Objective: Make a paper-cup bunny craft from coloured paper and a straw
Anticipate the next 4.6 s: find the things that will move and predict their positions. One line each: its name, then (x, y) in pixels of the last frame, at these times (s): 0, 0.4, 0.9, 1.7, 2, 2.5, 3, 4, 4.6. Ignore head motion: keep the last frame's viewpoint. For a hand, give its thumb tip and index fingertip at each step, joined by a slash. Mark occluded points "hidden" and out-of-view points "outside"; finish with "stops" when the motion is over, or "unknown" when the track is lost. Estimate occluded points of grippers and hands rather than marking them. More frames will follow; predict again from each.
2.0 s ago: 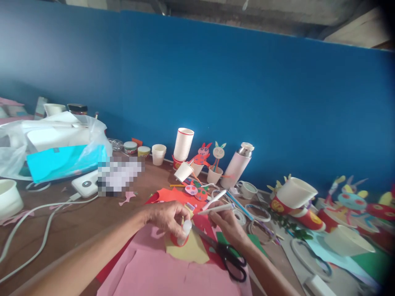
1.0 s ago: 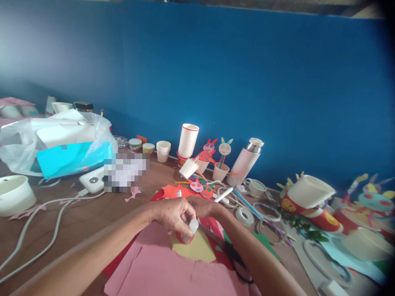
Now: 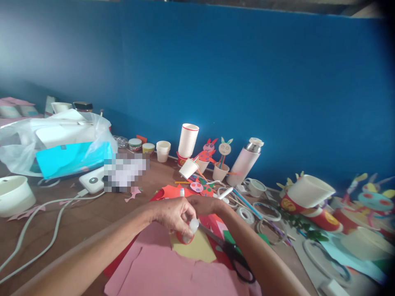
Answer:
white marker pen: (184, 197) (190, 198) (201, 205) (209, 211) (212, 211) (209, 218) (208, 224) (198, 266) (195, 269)
left hand: (190, 240)/(192, 235) (189, 241)/(193, 236) (191, 241)/(193, 236) (189, 238)/(192, 243) (189, 240)/(192, 240) (189, 240)/(193, 240) (186, 237)/(194, 238) (188, 237)/(190, 235) (187, 238)/(189, 235)

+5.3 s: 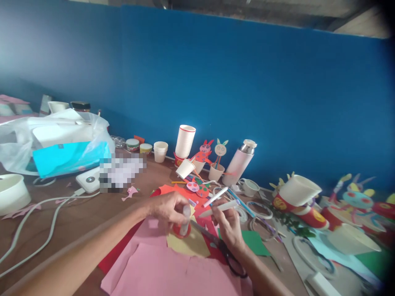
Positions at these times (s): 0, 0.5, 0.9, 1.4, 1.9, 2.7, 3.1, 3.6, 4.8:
white glue stick: (186, 218) (184, 199) (182, 192) (181, 192) (177, 188) (177, 186) (178, 185) (163, 176) (165, 172)
white marker pen: (217, 209) (224, 203) (214, 197) (199, 206) (199, 201) (198, 200) (203, 192) (211, 191) (204, 194)
left hand: (187, 224)/(187, 224) (186, 201)/(186, 198) (181, 196)/(183, 191) (180, 195)/(183, 191) (176, 189)/(178, 187) (178, 190)/(180, 189) (179, 188)/(182, 186) (166, 176)/(164, 176) (172, 178)/(172, 179)
right hand: (214, 207)/(212, 211) (215, 201)/(213, 202) (220, 208)/(210, 196) (209, 207)/(206, 207) (204, 212)/(203, 215) (199, 210)/(203, 210) (210, 202)/(210, 209) (212, 199)/(208, 200) (202, 200)/(201, 205)

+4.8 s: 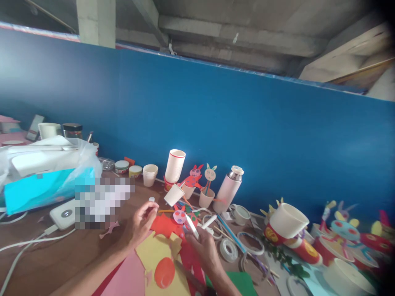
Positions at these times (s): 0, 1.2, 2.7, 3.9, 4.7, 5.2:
white marker pen: (192, 227) (182, 234) (180, 238) (174, 239) (181, 242) (181, 242)
purple marker cap: hidden (169, 222) (172, 230) hidden (172, 235) (172, 235)
red paper circle: (164, 272) (164, 272) (164, 272) (165, 266) (171, 227) (174, 235)
black-handled scissors: (199, 284) (199, 284) (199, 284) (199, 284) (199, 284) (207, 282)
left hand: (158, 210)/(158, 210) (169, 220)/(169, 222) (176, 233)/(176, 237) (173, 224)/(172, 234) (170, 223)/(165, 232) (173, 233)/(174, 235)
right hand: (189, 235)/(188, 241) (190, 242)/(189, 254) (187, 249)/(185, 259) (179, 259)/(174, 258) (191, 265)/(191, 265) (200, 239)/(198, 248)

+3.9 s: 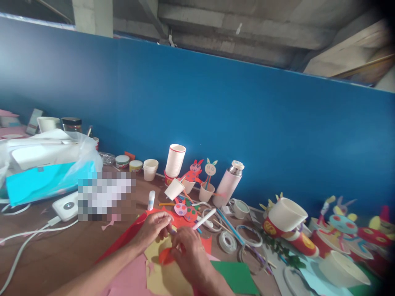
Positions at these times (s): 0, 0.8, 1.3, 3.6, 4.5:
white marker pen: (175, 229) (192, 235) stops
red paper circle: (166, 256) (172, 219) (174, 227) hidden (167, 208)
black-handled scissors: (199, 274) (199, 274) (206, 271) (186, 246) (188, 233)
left hand: (174, 216)/(172, 226) (171, 216)/(166, 224) (174, 225)/(175, 227) unknown
right hand: (179, 249)/(175, 248) (191, 256)/(191, 255) (199, 231)/(198, 240) (190, 238)/(185, 232) (189, 238)/(181, 234)

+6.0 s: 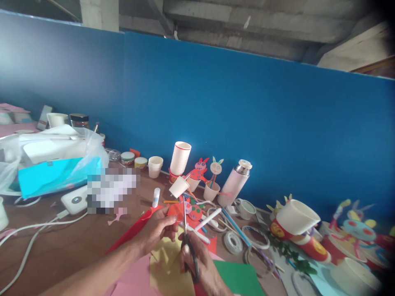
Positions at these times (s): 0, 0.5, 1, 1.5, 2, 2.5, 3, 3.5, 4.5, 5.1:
left hand: (179, 218)/(177, 220) (177, 218)/(177, 219) (178, 215)/(176, 221) (178, 220)/(177, 224) (177, 222)/(175, 225) (177, 222)/(174, 225) (177, 222)/(174, 224) stops
right hand: (185, 246)/(179, 242) (185, 247)/(179, 242) (184, 246)/(179, 243) (180, 253)/(177, 247) (180, 255)/(179, 251) (180, 253)/(178, 250) (181, 252)/(178, 249) (180, 254)/(178, 250) (180, 254)/(177, 251) (182, 252)/(177, 250)

